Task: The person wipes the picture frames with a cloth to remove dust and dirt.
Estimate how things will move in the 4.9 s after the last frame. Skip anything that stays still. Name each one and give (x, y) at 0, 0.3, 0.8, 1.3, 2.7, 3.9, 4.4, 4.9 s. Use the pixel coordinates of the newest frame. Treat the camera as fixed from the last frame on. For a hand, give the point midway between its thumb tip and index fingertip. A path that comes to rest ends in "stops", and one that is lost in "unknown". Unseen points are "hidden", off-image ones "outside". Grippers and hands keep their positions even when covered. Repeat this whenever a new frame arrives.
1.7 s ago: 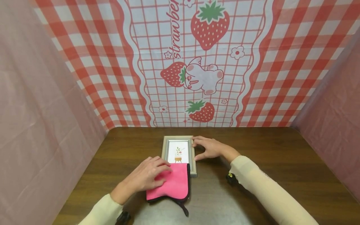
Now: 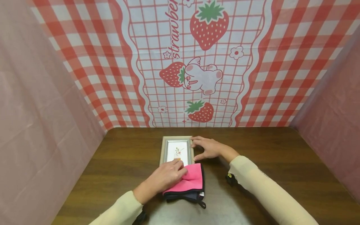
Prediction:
pink cloth with black trim: (184, 181) (190, 180) (189, 181) (178, 181) (189, 181) (178, 181) (173, 181) (171, 178)
left hand: (188, 172) (194, 171) (191, 174) (179, 174) (191, 173) (180, 174) (175, 173) (172, 170)

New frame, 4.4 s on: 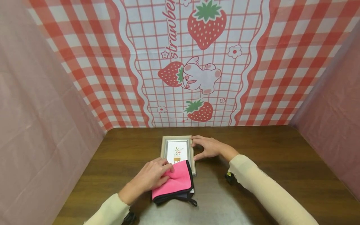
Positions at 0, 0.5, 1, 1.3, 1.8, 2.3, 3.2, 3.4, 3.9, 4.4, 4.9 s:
pink cloth with black trim: (173, 181) (171, 178) (166, 171) (164, 169) (155, 167) (151, 164) (148, 166) (148, 166) (150, 166) (151, 164) (152, 161)
left hand: (174, 173) (171, 170) (166, 164) (161, 161) (150, 158) (145, 157) (145, 158) (149, 161) (164, 175) (160, 169) (163, 165)

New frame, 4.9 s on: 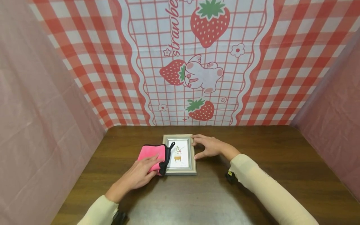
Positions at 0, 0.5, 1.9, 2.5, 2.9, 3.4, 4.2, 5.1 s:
pink cloth with black trim: (152, 159) (154, 151) (156, 144) (154, 157) (154, 158) (156, 151) (158, 139) (156, 149)
left hand: (163, 164) (167, 154) (167, 147) (165, 163) (165, 164) (167, 155) (169, 141) (168, 154)

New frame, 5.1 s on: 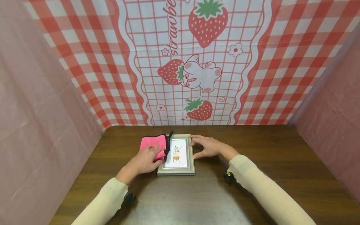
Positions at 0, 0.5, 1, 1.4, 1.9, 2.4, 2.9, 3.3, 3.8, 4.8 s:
pink cloth with black trim: (154, 149) (153, 155) (153, 154) (153, 150) (151, 144) (152, 140) (156, 142) (157, 143) (156, 148) (152, 168)
left hand: (167, 154) (166, 161) (164, 159) (160, 153) (154, 139) (156, 132) (162, 135) (162, 137) (161, 143) (157, 167)

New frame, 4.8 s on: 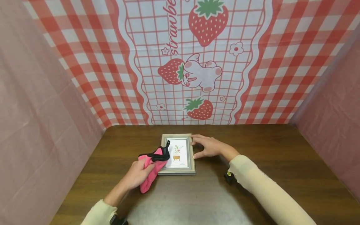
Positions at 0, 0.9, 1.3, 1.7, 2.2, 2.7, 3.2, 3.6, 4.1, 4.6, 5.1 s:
pink cloth with black trim: (153, 167) (157, 153) (158, 144) (157, 144) (157, 151) (154, 163) (154, 167) (156, 158) (158, 148) (157, 145) (159, 157)
left hand: (158, 166) (162, 148) (164, 139) (162, 139) (162, 146) (160, 161) (160, 164) (162, 153) (165, 144) (169, 149) (166, 163)

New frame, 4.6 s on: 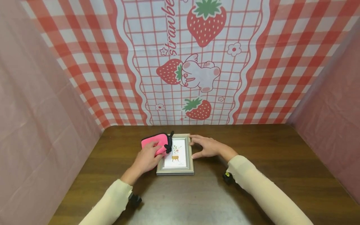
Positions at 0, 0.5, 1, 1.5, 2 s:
pink cloth with black trim: (156, 145) (158, 157) (152, 154) (137, 143) (139, 147)
left hand: (168, 149) (165, 163) (152, 157) (134, 140) (141, 147)

